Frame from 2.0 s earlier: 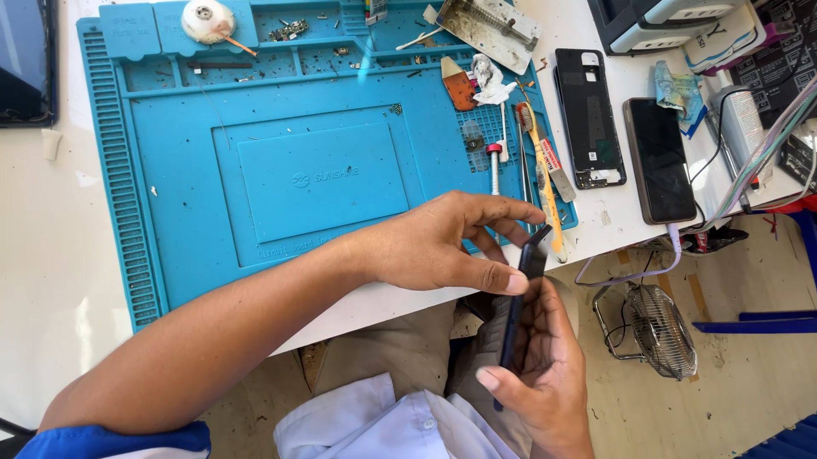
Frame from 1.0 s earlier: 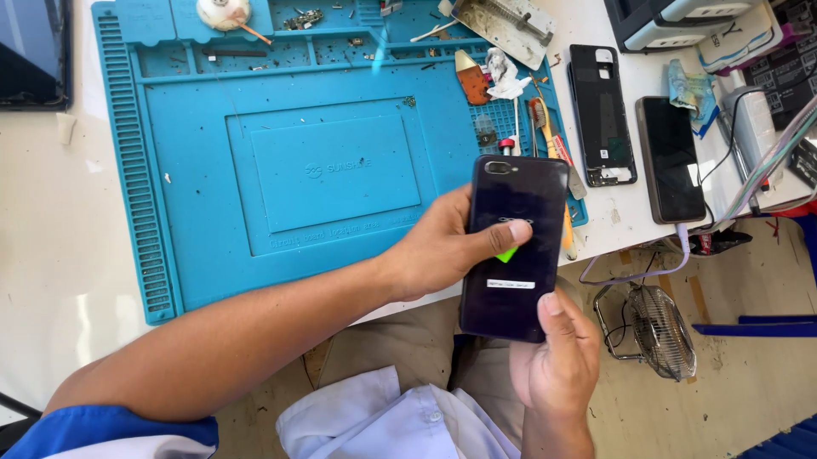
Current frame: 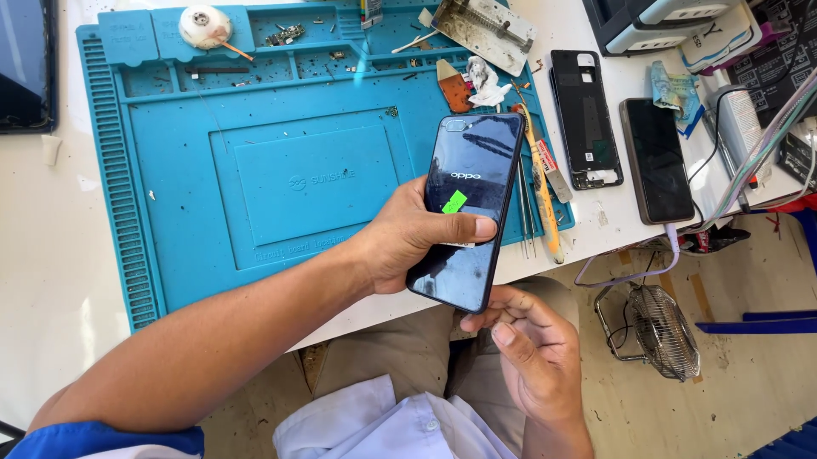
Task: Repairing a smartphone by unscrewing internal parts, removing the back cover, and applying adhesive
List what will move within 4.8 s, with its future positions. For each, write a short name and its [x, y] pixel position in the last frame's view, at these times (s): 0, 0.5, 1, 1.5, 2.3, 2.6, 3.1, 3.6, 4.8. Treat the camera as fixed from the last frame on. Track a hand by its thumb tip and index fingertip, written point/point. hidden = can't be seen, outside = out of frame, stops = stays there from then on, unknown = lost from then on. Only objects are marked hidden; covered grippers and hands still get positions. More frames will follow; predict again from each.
dark purple Oppo smartphone with green sticker: [465, 210] [454, 202] [408, 190] [413, 210] [402, 200] [416, 197] [377, 221] [376, 219] [370, 227]
silver B-7000 glue tube: [739, 128] [739, 128] [739, 128] [739, 128] [739, 128] [739, 128] [736, 135] outside [624, 371]
left hand: [489, 231]/[480, 200] [485, 221]/[468, 191] [435, 213]/[415, 183] [439, 251]/[429, 211] [432, 226]/[417, 197] [432, 237]/[404, 192] [400, 268]/[370, 186] [416, 259]/[380, 175] [515, 339]/[495, 380]
right hand: [502, 330]/[487, 295] [510, 328]/[500, 290] [504, 153]/[489, 139] [555, 80]/[544, 63] [585, 208]/[579, 195] [799, 160]/[805, 140] [733, 154]/[757, 156] outside [622, 396]/[628, 344]

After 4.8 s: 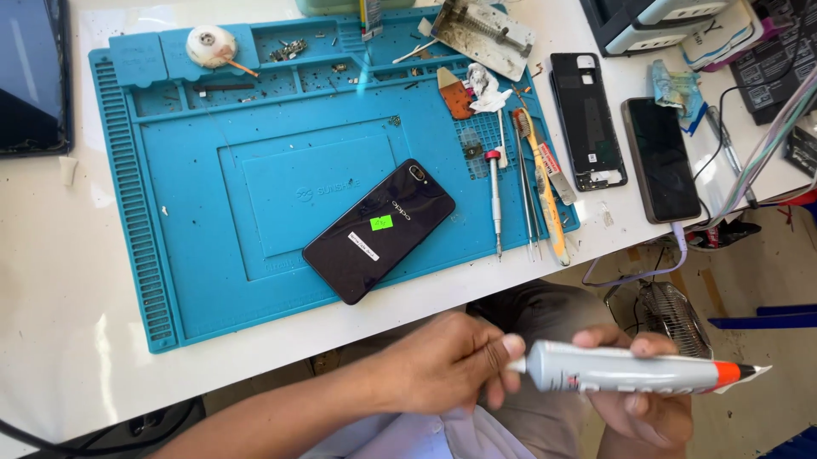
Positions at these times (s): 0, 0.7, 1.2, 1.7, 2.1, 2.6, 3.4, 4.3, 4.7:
silver B-7000 glue tube: [634, 371] [601, 365] [589, 328] [505, 310] [497, 312] [490, 318] [481, 323] [483, 321] [487, 320]
left hand: [525, 341]/[506, 382] [494, 351]/[496, 336] [383, 217]/[401, 215] [408, 242]/[371, 199] [403, 255]/[371, 198] [400, 261]/[370, 205] stops
right hand: [633, 396]/[638, 343] [601, 389]/[608, 336] [601, 351]/[596, 300] [496, 328]/[513, 285] [487, 329]/[504, 286] [480, 336]/[497, 291] [472, 343]/[489, 299] [475, 340]/[493, 298] [478, 337]/[495, 295]

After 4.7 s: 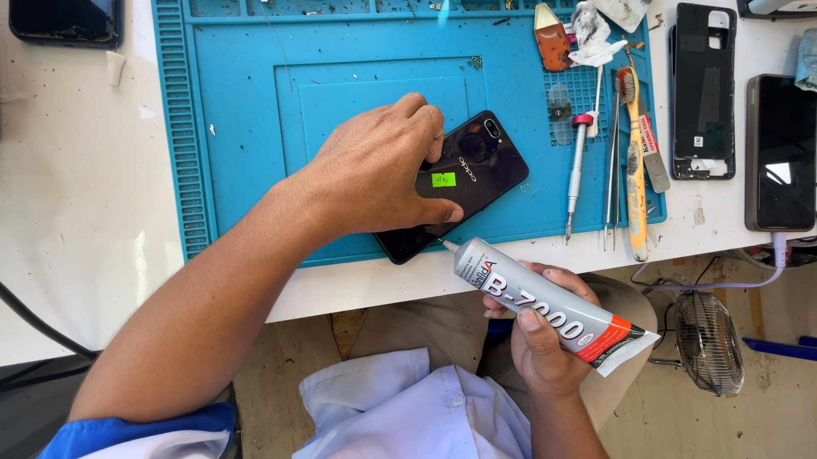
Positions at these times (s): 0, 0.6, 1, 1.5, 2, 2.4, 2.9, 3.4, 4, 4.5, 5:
silver B-7000 glue tube: [548, 303] [552, 301] [556, 299] [564, 298] [553, 302] [545, 306] [554, 303] [564, 296] stops
right hand: [528, 319]/[554, 277] [532, 315]/[558, 276] [537, 313]/[562, 274] [542, 308]/[570, 271] [533, 315]/[559, 276] [525, 320]/[551, 280] [534, 313]/[559, 276] [545, 304]/[569, 267] stops

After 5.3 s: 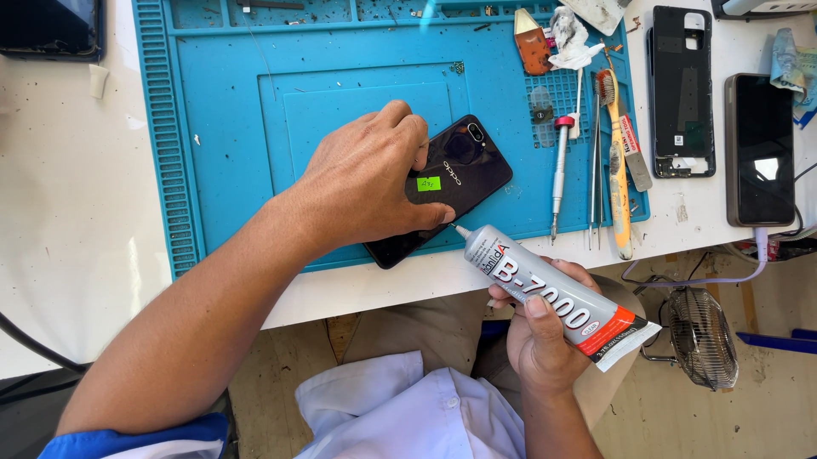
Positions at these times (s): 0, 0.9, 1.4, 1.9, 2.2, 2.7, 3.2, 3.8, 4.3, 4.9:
silver B-7000 glue tube: [554, 295] [562, 292] [565, 291] [566, 289] [568, 288] [574, 284] [577, 282] [579, 282] [556, 293] [557, 296]
left hand: [449, 218]/[414, 165] [451, 220]/[414, 165] [451, 218]/[413, 167] [465, 204]/[418, 164] stops
right hand: [535, 303]/[559, 266] [543, 295]/[566, 261] [546, 294]/[567, 261] [548, 291]/[566, 261] [550, 289]/[571, 259] [555, 284]/[575, 256] [559, 281]/[582, 255] [562, 282]/[585, 255] [541, 299]/[560, 263] [540, 299]/[561, 265]

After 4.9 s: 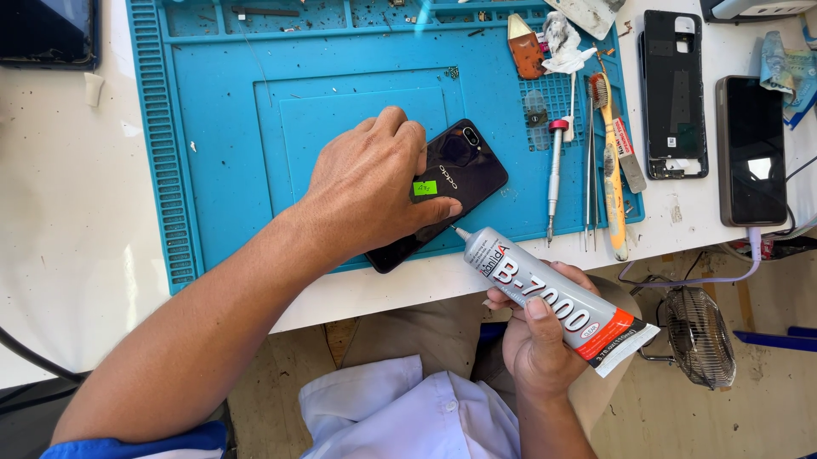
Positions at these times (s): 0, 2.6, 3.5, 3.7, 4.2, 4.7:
silver B-7000 glue tube: [554, 298] [572, 262] [576, 273] [576, 272] [570, 285] [566, 283]
left hand: [460, 211]/[414, 170] [490, 212]/[505, 211] [489, 209]/[502, 207] [490, 211]/[507, 207] [492, 219]/[490, 222] [489, 215]/[491, 217]
right hand: [537, 302]/[557, 267] [591, 266]/[577, 257] [579, 288]/[577, 245] [580, 290]/[573, 231] [572, 310]/[577, 261] [571, 309]/[572, 259]

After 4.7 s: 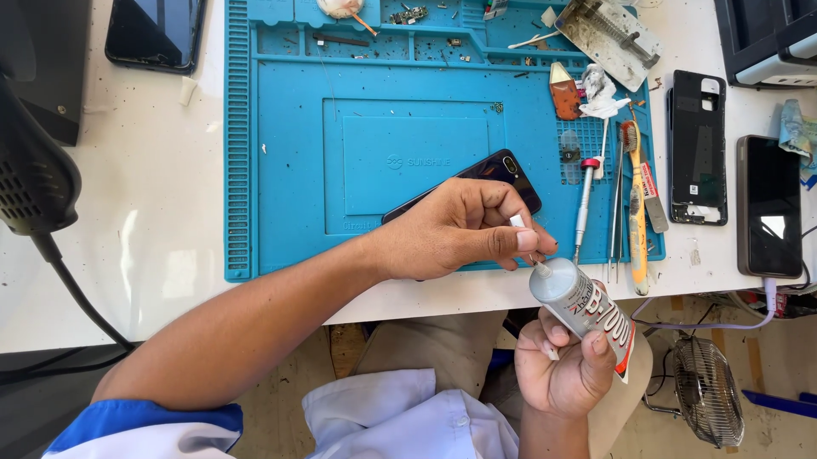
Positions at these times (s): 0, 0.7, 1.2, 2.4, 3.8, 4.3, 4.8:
silver B-7000 glue tube: [588, 314] [600, 324] [610, 331] [608, 336] [581, 334] [545, 332] [542, 337]
small white glue cap: [520, 226] [520, 221] [543, 257] [539, 257] [553, 278] [546, 267] [547, 265]
left hand: [531, 240]/[530, 242] [535, 236]/[515, 230] [545, 274]/[567, 262] [545, 266]/[540, 258] [547, 289]/[570, 279] [550, 278]/[564, 268] [551, 279]/[564, 262]
right hand: [592, 338]/[594, 291] [590, 343]/[610, 300] [594, 342]/[622, 302] [581, 341]/[619, 306] [631, 349]/[611, 327] [591, 338]/[563, 325] [542, 402]/[549, 325]

